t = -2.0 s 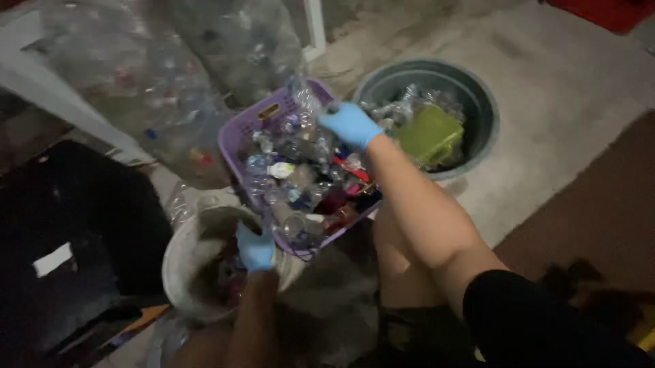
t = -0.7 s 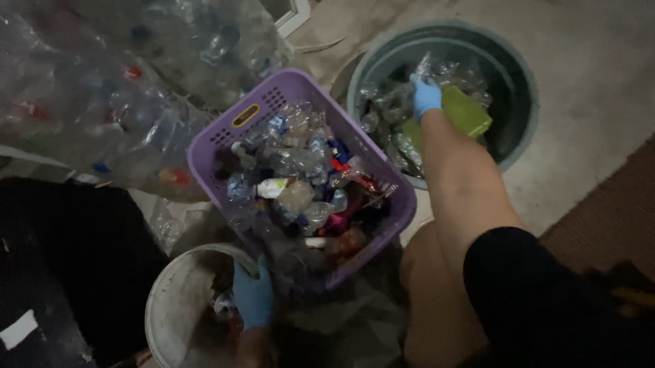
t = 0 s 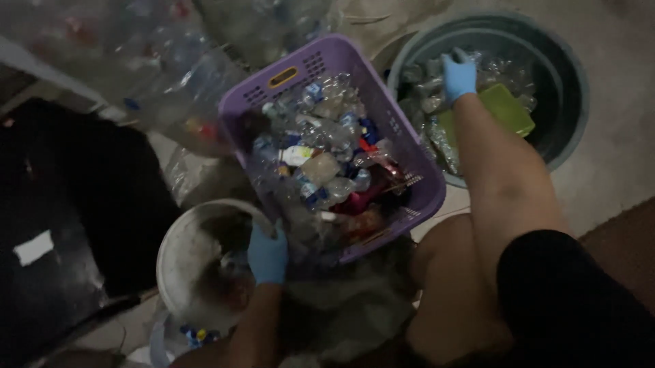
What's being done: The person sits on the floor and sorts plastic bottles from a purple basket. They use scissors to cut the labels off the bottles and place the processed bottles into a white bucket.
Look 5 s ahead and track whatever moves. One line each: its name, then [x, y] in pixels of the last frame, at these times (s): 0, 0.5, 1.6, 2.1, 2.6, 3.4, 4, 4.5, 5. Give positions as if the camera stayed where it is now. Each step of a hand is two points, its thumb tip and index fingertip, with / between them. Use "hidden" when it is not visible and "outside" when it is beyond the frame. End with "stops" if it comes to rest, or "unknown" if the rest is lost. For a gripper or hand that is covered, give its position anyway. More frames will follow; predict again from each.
clear water bottle with blue neck ring: [322, 91] [322, 91] hidden [274, 94] [258, 216] [257, 199] [198, 185] [179, 201] [167, 209]
black-handled scissors: hidden hidden hidden hidden hidden hidden hidden [322, 233] [293, 203]
blue printed bottle label: hidden hidden hidden [272, 107] [261, 218] [260, 194] [192, 176] [169, 192] [153, 200]
left hand: [280, 224]/[263, 217] [282, 215]/[263, 212] [279, 205]/[268, 216] [273, 200]/[252, 194] [255, 242]/[258, 205] [287, 227]/[274, 200] [197, 197]/[206, 191] [165, 211]/[181, 194] [159, 216]/[183, 197]
right hand: [444, 56]/[454, 47] [337, 91]/[340, 70] [333, 98]/[330, 85] [249, 96]/[261, 65] [244, 207]/[241, 170] [246, 152]/[248, 143] [263, 241]/[291, 214] [328, 235]/[328, 222] [294, 223]/[301, 212]

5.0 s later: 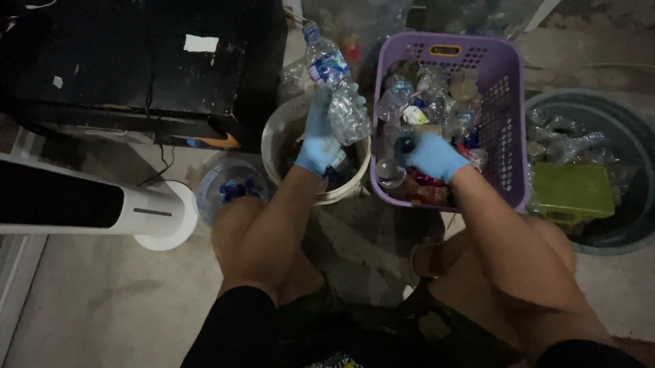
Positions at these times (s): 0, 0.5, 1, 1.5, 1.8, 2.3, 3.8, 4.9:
clear water bottle with blue neck ring: [335, 82] [346, 88] [347, 90] [349, 89] [350, 88] [348, 88] [329, 92] [402, 131]
black-handled scissors: [405, 145] [392, 143] [386, 144] [385, 145] [383, 144] [387, 144] [378, 175] [403, 188]
blue printed bottle label: [329, 70] [344, 78] [345, 81] [347, 81] [348, 80] [347, 82] [329, 82] [403, 127]
left hand: [326, 83]/[345, 83] [349, 95]/[342, 89] [352, 93]/[345, 88] [358, 101]/[339, 82] [360, 100]/[340, 81] [366, 103]/[341, 78] [341, 103]/[329, 83] [405, 144]/[395, 126]
right hand: [397, 160]/[404, 156] [389, 146]/[376, 143] [390, 149]/[379, 150] [387, 147]/[373, 143] [388, 149]/[376, 140] [388, 149]/[374, 145] [392, 182]/[396, 179] [410, 115]/[408, 103]

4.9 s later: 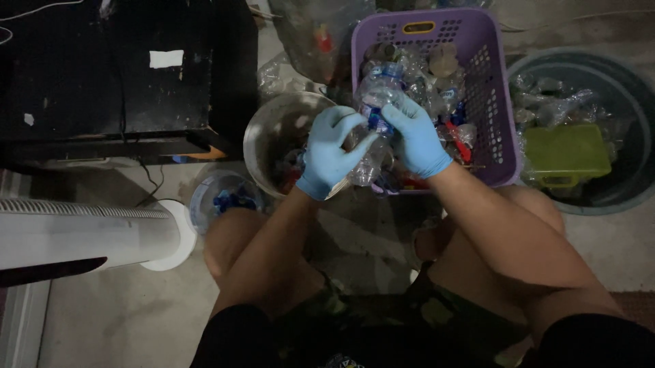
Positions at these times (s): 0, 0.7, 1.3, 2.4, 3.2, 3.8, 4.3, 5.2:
clear water bottle with blue neck ring: [376, 123] [374, 126] [373, 123] [376, 114] [367, 116] [366, 117] [363, 115] [375, 111]
blue printed bottle label: [377, 119] [363, 114] [362, 115] [359, 112] [352, 116] [352, 113] stops
left hand: [380, 136]/[367, 119] [344, 113]/[340, 105] [339, 114]/[353, 109] [350, 112]/[350, 110] [344, 114]/[340, 109] stops
right hand: [382, 105]/[379, 92] [380, 106]/[376, 92] [383, 111]/[378, 92] [360, 129]/[396, 76] [360, 133]/[374, 84] [366, 128]/[373, 90] [349, 140]/[374, 88] [374, 116]/[376, 92]

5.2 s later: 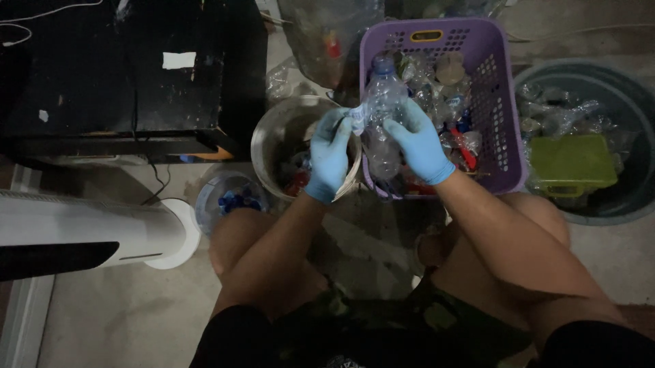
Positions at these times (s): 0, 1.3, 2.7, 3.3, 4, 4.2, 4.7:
clear water bottle with blue neck ring: [384, 118] [378, 121] [382, 122] [357, 164] [354, 149] [355, 140] [344, 133]
blue printed bottle label: [357, 118] [349, 119] [313, 152] hidden hidden hidden hidden
left hand: [353, 120]/[350, 114] [354, 115]/[347, 110] [303, 146]/[298, 131] [336, 112]/[344, 107] [353, 97]/[356, 91] [359, 96]/[358, 93] [345, 97]/[339, 100]
right hand: [382, 123]/[385, 99] [361, 141]/[390, 87] [379, 134]/[395, 94] [347, 159]/[329, 161] [376, 148]/[333, 157] [354, 147]/[358, 158] [347, 149]/[356, 135]

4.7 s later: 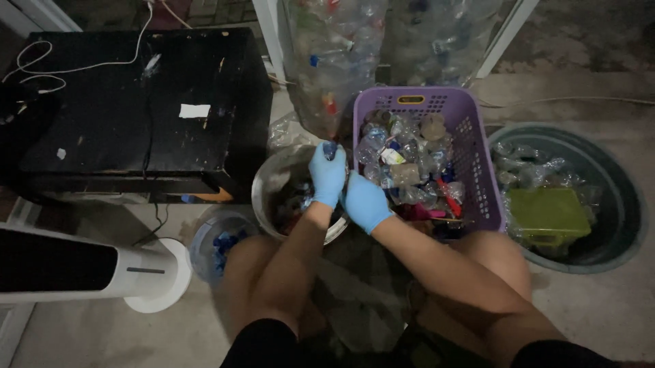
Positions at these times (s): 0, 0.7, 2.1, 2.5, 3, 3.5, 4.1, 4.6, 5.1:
clear water bottle with blue neck ring: [342, 179] [345, 190] [346, 180] [352, 190] [347, 185] [392, 148] [617, 156] [600, 246] hidden
left hand: [342, 147]/[337, 150] [317, 156]/[354, 133] [353, 138]/[349, 125] [345, 153]/[346, 134] [343, 159]/[340, 155] [342, 150]/[326, 149] [378, 191]/[352, 172] [383, 197]/[356, 169] [374, 189]/[352, 168]
right hand: [344, 193]/[353, 180] [355, 183]/[343, 210] [342, 193]/[339, 192] [350, 201]/[356, 220] [355, 199]/[359, 191] [387, 167]/[392, 164] [600, 166]/[595, 172] [585, 243]/[589, 252] [586, 245]/[591, 259]

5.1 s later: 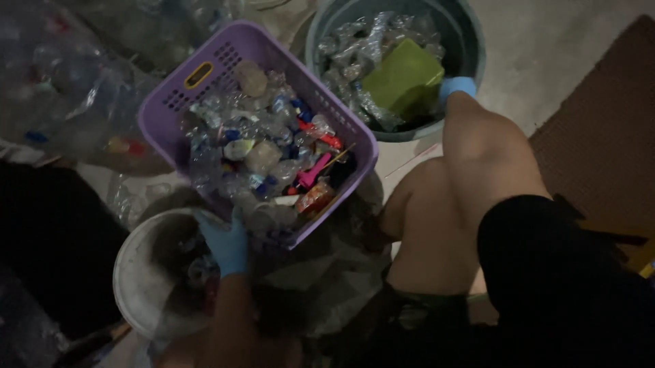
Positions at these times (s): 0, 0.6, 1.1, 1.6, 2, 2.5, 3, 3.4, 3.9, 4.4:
brownish bottle with dark blue cap: [262, 158] [262, 158] [253, 160] [255, 149] [215, 161] [167, 223] [175, 215] [179, 216] [181, 205] [205, 247]
left hand: [234, 212]/[197, 209] [238, 220]/[194, 220] [231, 222]/[190, 218] [227, 214]/[183, 214] [212, 214]/[183, 209] [150, 213]/[133, 202] [178, 234]/[149, 216] [167, 237]/[152, 218] [177, 214]/[164, 210] [189, 266]/[180, 247]
right hand: [443, 86]/[455, 93] [285, 103]/[283, 85] [262, 162]/[263, 143] [262, 140]/[263, 124] [223, 153]/[231, 138] [182, 226]/[181, 157] [207, 229]/[163, 196] [211, 229]/[167, 194] [202, 212]/[181, 183] [236, 261]/[199, 224]

